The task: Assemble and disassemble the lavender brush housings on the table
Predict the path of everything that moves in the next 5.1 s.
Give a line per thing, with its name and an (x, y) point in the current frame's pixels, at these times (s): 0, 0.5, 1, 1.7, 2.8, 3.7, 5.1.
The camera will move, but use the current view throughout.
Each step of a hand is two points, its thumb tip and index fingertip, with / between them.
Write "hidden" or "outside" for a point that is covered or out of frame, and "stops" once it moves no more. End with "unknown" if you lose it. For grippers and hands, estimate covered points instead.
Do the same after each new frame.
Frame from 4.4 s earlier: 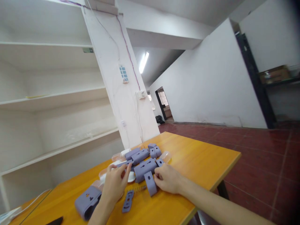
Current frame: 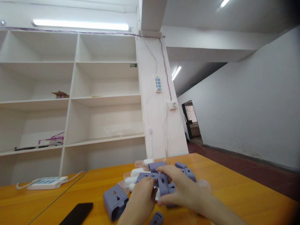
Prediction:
lavender brush housing body: (115, 201) (115, 201) (115, 201) (115, 201) (115, 201) (129, 207) (146, 204)
lavender end cap: (164, 186) (164, 191) (175, 216) (165, 211) (165, 203) (159, 216) hidden
white oval brush head: hidden hidden hidden (143, 202) (148, 199) stops
left hand: (152, 190)/(157, 186) (154, 193)/(156, 190) (160, 196)/(159, 192) (136, 199)/(133, 195) (131, 186)/(135, 176) (120, 189)/(117, 191) (136, 166)/(131, 174)
right hand: (160, 207)/(155, 172) (163, 202)/(158, 182) outside/(165, 208) outside/(156, 205) outside outside (138, 206)/(139, 186)

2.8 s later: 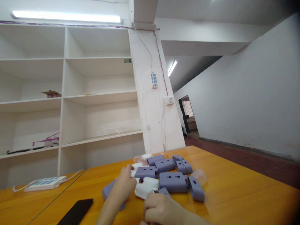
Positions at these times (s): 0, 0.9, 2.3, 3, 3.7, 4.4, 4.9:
lavender brush housing body: (110, 191) (127, 199) (138, 194) (157, 171) (165, 180) (165, 182) (167, 182)
lavender end cap: (163, 193) (157, 206) hidden (169, 208) stops
white roller: hidden hidden (125, 166) (133, 165) (142, 163) (146, 165) (148, 166)
left hand: (129, 180)/(134, 171) (119, 184)/(116, 185) (133, 160)/(129, 168) (133, 153)/(133, 155) (144, 162)/(143, 154) (146, 163)/(146, 156) (148, 165)/(147, 159)
right hand: outside outside/(145, 215) (136, 198)/(136, 179) (156, 172)/(153, 155) (158, 168)/(155, 163) stops

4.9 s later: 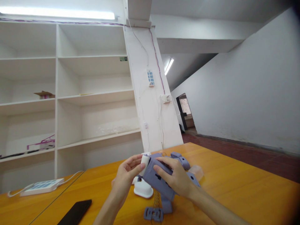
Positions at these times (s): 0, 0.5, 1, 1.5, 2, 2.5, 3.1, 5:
lavender brush housing body: (159, 179) (159, 180) (159, 180) (159, 181) (159, 182) (159, 182) (159, 172) hidden
left hand: (145, 164)/(145, 157) (144, 163)/(145, 157) (144, 163)/(145, 157) (146, 166)/(147, 157) (152, 169)/(147, 163) (151, 167)/(144, 165) (149, 162)/(151, 161) unknown
right hand: (155, 167)/(153, 161) (155, 166)/(153, 161) (155, 168)/(153, 161) (154, 170)/(153, 162) (154, 171)/(152, 163) (153, 171)/(152, 165) (157, 173)/(155, 161) unknown

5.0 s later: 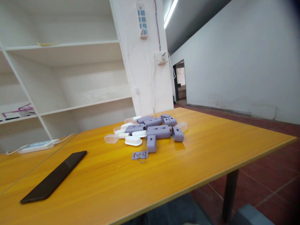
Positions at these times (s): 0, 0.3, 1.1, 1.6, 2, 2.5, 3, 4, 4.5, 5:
lavender brush housing body: hidden hidden hidden (172, 124) (147, 111) (158, 109) (144, 131) (142, 138) (143, 139) (144, 141)
lavender end cap: (151, 143) (151, 143) (151, 143) (143, 130) (130, 135) stops
flat lavender slotted plate: (140, 155) (140, 155) (140, 152) (129, 146) (117, 141) (109, 143) stops
white roller: hidden hidden hidden (153, 109) (133, 102) (157, 93) (132, 114) (123, 129) (125, 130) (123, 137)
clear plastic cover: (111, 139) (111, 139) (111, 139) (111, 139) (111, 139) (113, 139) (116, 138) (124, 134) (127, 134) (127, 136)
white oval brush head: (134, 141) (134, 141) (134, 141) (125, 138) (123, 138) (121, 138) stops

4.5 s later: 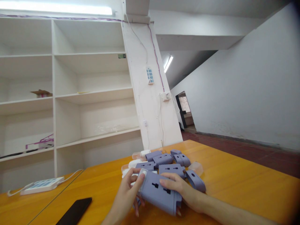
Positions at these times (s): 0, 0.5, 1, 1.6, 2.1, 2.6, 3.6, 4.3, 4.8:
lavender brush housing body: (159, 192) (160, 194) (162, 202) (158, 211) stops
metal coil spring: hidden hidden hidden hidden hidden hidden hidden (134, 189) (135, 180)
white roller: (142, 179) (141, 188) (140, 198) (135, 216) stops
clear plastic cover: (140, 179) (141, 183) (139, 198) (136, 218) stops
left hand: (145, 173)/(143, 173) (146, 176)/(146, 180) (133, 166)/(137, 183) (129, 176)/(132, 178) (128, 185)/(135, 176) (130, 187)/(135, 178) (128, 187)/(137, 176) (138, 194)/(137, 189) (131, 181)/(131, 179)
right hand: (160, 181)/(158, 185) (161, 185)/(157, 186) (159, 187)/(159, 199) (159, 183)/(167, 195) outside/(151, 197) outside/(149, 196) outside/(149, 198) (156, 184)/(160, 192) (157, 181)/(160, 190)

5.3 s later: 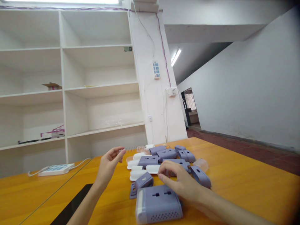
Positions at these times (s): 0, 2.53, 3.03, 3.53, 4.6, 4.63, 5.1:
flat lavender slotted plate: (133, 191) (159, 165) (160, 167) (150, 161) (144, 163) (144, 163) (144, 161)
metal coil spring: (134, 149) hidden (166, 178) (151, 179) (165, 197) (165, 196) (171, 169)
right hand: (161, 175)/(161, 178) (159, 162)/(156, 166) (165, 167)/(163, 175) (154, 174)/(156, 163) (144, 174)/(140, 173) (145, 173)/(140, 174) (156, 169)/(157, 179)

